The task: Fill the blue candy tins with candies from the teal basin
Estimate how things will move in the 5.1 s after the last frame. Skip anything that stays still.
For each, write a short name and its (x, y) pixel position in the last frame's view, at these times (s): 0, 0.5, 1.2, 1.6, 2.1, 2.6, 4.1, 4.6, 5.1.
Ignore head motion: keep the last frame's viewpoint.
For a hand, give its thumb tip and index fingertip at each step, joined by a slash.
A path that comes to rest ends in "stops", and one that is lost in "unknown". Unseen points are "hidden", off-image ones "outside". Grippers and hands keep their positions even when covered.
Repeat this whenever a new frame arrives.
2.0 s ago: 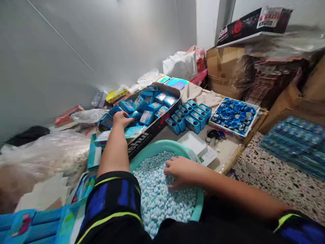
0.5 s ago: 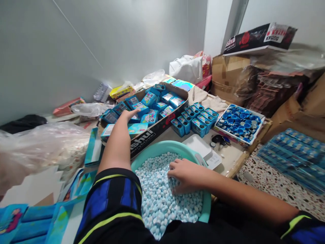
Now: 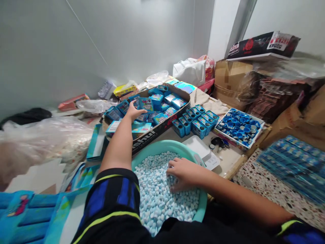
blue candy tin: (138, 106) (157, 149) (143, 191) (156, 196) (145, 185) hidden (155, 190) (154, 175) (147, 164)
blue candy tin: (146, 104) (170, 137) (169, 159) (161, 178) (139, 170) hidden (148, 178) (147, 168) (139, 159)
left hand: (148, 112)/(136, 102) (167, 162)/(155, 134) (159, 204)/(146, 169) (158, 204)/(145, 165) (153, 181)/(132, 166) unknown
right hand: (172, 194)/(169, 179) (171, 162)/(170, 138) (171, 175)/(172, 156) (167, 219)/(159, 173) (179, 215)/(167, 177) (172, 223)/(157, 198) (171, 172)/(173, 165) (180, 236)/(165, 193) (173, 188)/(168, 181)

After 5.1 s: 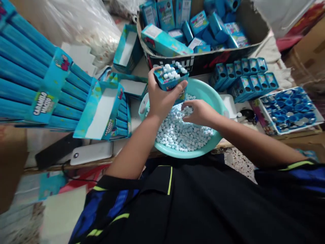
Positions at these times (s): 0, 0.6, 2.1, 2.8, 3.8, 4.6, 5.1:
blue candy tin: (174, 83) (177, 102) (173, 100) (172, 103) (169, 102) (172, 104) (172, 104)
blue candy tin: (169, 71) (175, 92) (174, 92) (173, 92) (172, 92) (175, 95) (175, 94)
left hand: (187, 89)/(165, 68) (188, 111)/(175, 86) (184, 109)/(172, 80) (182, 115)/(163, 70) (181, 116)/(168, 81) (184, 118)/(174, 84) (184, 117)/(169, 84)
right hand: (184, 119)/(181, 113) (172, 92)/(171, 92) (185, 110)/(185, 106) (167, 114)/(165, 104) (188, 102)/(180, 103) (182, 94)/(174, 91) (190, 99)/(182, 97)

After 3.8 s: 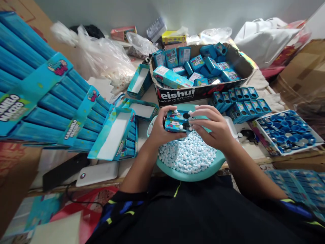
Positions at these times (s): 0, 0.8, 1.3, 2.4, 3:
blue candy tin: (177, 126) (179, 128) (179, 128) (178, 126) (277, 95)
blue candy tin: (178, 116) (181, 118) (182, 117) (179, 115) (288, 91)
left hand: (187, 139)/(176, 109) (190, 140)/(181, 112) (190, 140)/(177, 112) (184, 138)/(174, 104) (182, 120)/(174, 106)
right hand: (193, 128)/(186, 128) (188, 121)/(181, 117) (195, 124)/(188, 123) (177, 140)/(185, 105) (266, 99)/(301, 86)

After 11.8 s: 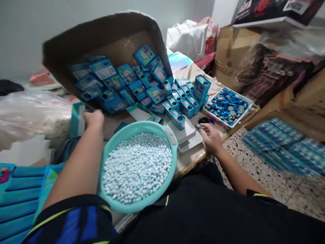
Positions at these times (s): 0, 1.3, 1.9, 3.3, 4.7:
blue candy tin: (177, 119) (169, 111) (180, 114) (183, 122) (130, 145)
black eishui cardboard box: (112, 68) (127, 85) stops
left hand: (102, 106)/(95, 103) (172, 120)/(167, 103) (181, 119)/(177, 107) (169, 130)/(166, 110) (145, 156)/(132, 136)
right hand: (202, 130)/(198, 125) (206, 135)/(201, 132) (206, 135)/(202, 134) (206, 136)/(203, 135) (140, 146)/(128, 122)

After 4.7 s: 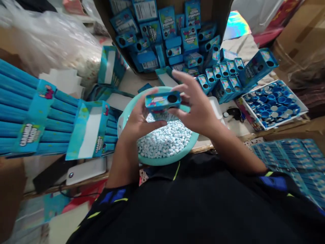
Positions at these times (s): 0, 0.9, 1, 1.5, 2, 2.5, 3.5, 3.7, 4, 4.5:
blue candy tin: (163, 102) (151, 110) (151, 111) (159, 118) (159, 116) (159, 116) (150, 109) (150, 110) (155, 118) (158, 113)
left hand: (169, 121)/(161, 95) (156, 118)/(152, 111) (156, 118)/(153, 111) (161, 126)/(163, 117) (165, 124)/(165, 112) (169, 124)/(166, 116) (155, 117)/(153, 108) (155, 117)/(154, 108) (161, 124)/(164, 113) (162, 120)/(162, 108)
right hand: (172, 107)/(172, 73) (164, 134)/(166, 134) (161, 129)/(162, 130) (161, 92)/(157, 93) (167, 91)/(168, 96) (164, 97)/(160, 95) (165, 131)/(167, 120) (163, 137)/(165, 125) (167, 119)/(160, 112) (169, 112)/(166, 112)

